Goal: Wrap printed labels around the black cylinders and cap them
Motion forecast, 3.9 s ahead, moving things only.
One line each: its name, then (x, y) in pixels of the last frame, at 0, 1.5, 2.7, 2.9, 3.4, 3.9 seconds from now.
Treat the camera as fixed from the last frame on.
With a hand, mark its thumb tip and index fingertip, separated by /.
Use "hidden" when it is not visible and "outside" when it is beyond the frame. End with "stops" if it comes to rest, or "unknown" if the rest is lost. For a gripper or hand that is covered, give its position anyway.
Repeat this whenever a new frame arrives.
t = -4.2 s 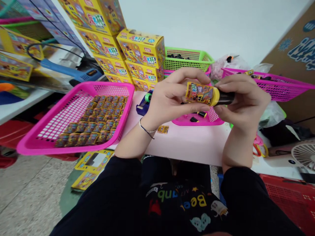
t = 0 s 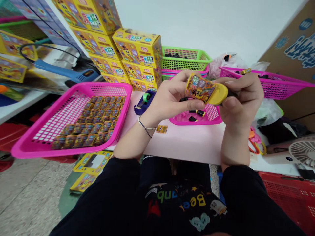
black cylinder with yellow cap: (223, 94) (215, 101) (217, 100) (220, 99) (219, 104) (215, 98)
yellow printed label sleeve: (200, 88) (192, 91) (193, 91) (198, 90) (197, 99) (195, 97)
left hand: (196, 117)/(206, 94) (196, 113)/(199, 94) (191, 116)/(199, 98) (186, 123)/(196, 92) (200, 117)/(206, 103) (202, 112)/(201, 102)
right hand: (221, 105)/(224, 85) (199, 122)/(216, 101) (201, 115)/(212, 94) (200, 113)/(212, 94) (204, 128)/(221, 96) (199, 114)/(213, 94)

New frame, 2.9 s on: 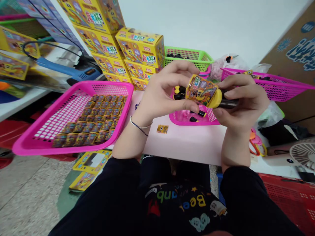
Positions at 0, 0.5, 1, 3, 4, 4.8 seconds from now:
black cylinder with yellow cap: (222, 100) (222, 105) (218, 99) hidden (221, 91) (227, 98)
yellow printed label sleeve: (201, 90) (200, 100) (198, 97) (164, 114) stops
yellow printed label sleeve: (162, 129) (162, 129) (162, 129) (163, 129) (171, 106) (207, 87)
left hand: (188, 123)/(199, 92) (203, 118)/(209, 104) (205, 112)/(203, 102) (162, 134)/(165, 131) (170, 112)/(164, 89) (206, 95)/(199, 45)
right hand: (203, 113)/(214, 95) (206, 129)/(225, 97) (201, 115)/(216, 95) unknown

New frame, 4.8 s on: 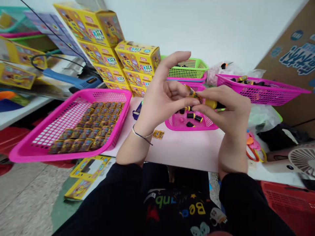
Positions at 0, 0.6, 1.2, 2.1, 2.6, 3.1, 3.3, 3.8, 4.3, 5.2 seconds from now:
black cylinder with yellow cap: (215, 104) hidden hidden hidden (210, 105) (205, 99) (201, 95) (202, 92) (207, 101) (207, 100)
yellow printed label sleeve: (193, 94) (178, 94) (188, 91) (192, 88) (183, 96) (179, 86) (184, 81) (188, 86) (177, 95) (181, 88)
left hand: (196, 101)/(186, 55) (179, 102)/(184, 68) (188, 97)/(179, 77) (192, 88)/(182, 57) (188, 91)/(179, 66) (179, 69)/(178, 74) (179, 63)/(179, 79) (191, 87)/(189, 69) (193, 125)/(181, 82) (186, 116)/(177, 74)
right hand: (191, 105)/(193, 95) (190, 99)/(186, 94) (191, 104)/(186, 98) (191, 103)/(187, 95) (192, 105)/(181, 104) unknown

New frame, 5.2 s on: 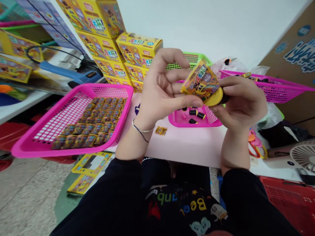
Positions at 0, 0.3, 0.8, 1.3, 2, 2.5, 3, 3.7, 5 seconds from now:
black cylinder with yellow cap: (218, 96) (217, 96) (212, 93) (208, 93) (214, 94) (216, 89) (219, 96) (223, 101) (218, 107)
yellow printed label sleeve: (200, 81) (200, 82) (196, 82) (192, 83) (194, 91) (198, 88) (198, 91) (202, 95) (198, 98)
left hand: (196, 112)/(190, 68) (200, 106)/(190, 76) (191, 113)/(183, 76) (190, 109)/(180, 89) (180, 118)/(173, 96) (196, 116)/(184, 92) (200, 118)/(187, 59) (207, 113)/(190, 74) (199, 123)/(207, 103)
right hand: (201, 122)/(224, 90) (200, 120)/(224, 90) (199, 108)/(210, 85) (200, 111)/(214, 85) (207, 113)/(218, 87) (209, 106)/(215, 82) (199, 111)/(216, 96) (207, 108)/(222, 91) (204, 116)/(216, 100)

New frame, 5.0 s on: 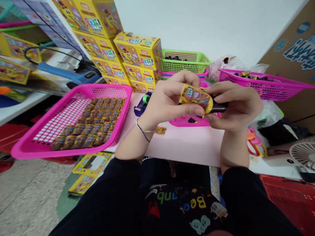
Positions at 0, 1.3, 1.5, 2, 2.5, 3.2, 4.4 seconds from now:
black cylinder with yellow cap: (216, 106) (209, 98) (206, 102) (203, 94) (200, 95) (197, 89) (210, 94)
yellow printed label sleeve: (195, 97) (194, 85) (191, 86) (199, 71) (194, 76) (196, 70) (210, 99)
left hand: (197, 122)/(204, 101) (197, 110)/(197, 89) (198, 111)/(198, 89) (198, 90)/(189, 52) (195, 94)/(182, 47) (195, 80)/(186, 41) (214, 118)/(217, 81)
right hand: (202, 115)/(213, 99) (200, 108)/(214, 97) (198, 118)/(210, 89) (192, 111)/(205, 88) (198, 102)/(206, 72) (197, 94)/(207, 73) (210, 110)/(209, 116)

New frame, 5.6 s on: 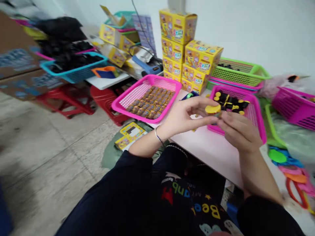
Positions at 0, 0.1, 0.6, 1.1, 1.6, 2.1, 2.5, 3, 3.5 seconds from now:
black cylinder with yellow cap: (213, 112) (189, 105) (159, 90) (161, 100) hidden hidden hidden hidden hidden
yellow printed label sleeve: (213, 115) (189, 107) (159, 91) (161, 99) hidden hidden hidden hidden hidden
yellow printed label sleeve: (192, 127) (192, 127) (192, 127) (192, 127) (192, 127) (193, 129) (192, 130) (191, 130) (251, 108)
black cylinder with yellow cap: (225, 129) (225, 129) (225, 129) (225, 129) (225, 129) (227, 122) (253, 98) (266, 109) outside
left hand: (219, 122)/(219, 106) (194, 114)/(193, 101) (161, 98)/(163, 89) (165, 98)/(165, 93) (169, 100)/(168, 95) (191, 132)/(194, 129) (190, 129)/(191, 130) (187, 126)/(187, 125) (241, 106)/(255, 83)
right hand: (219, 125)/(217, 118) (219, 133)/(206, 130) (228, 121)/(218, 125) (228, 122)/(218, 124) (246, 100)/(238, 95) (222, 126)/(221, 125) (240, 99)/(246, 88) (250, 109)/(262, 102) (314, 98)/(312, 97)

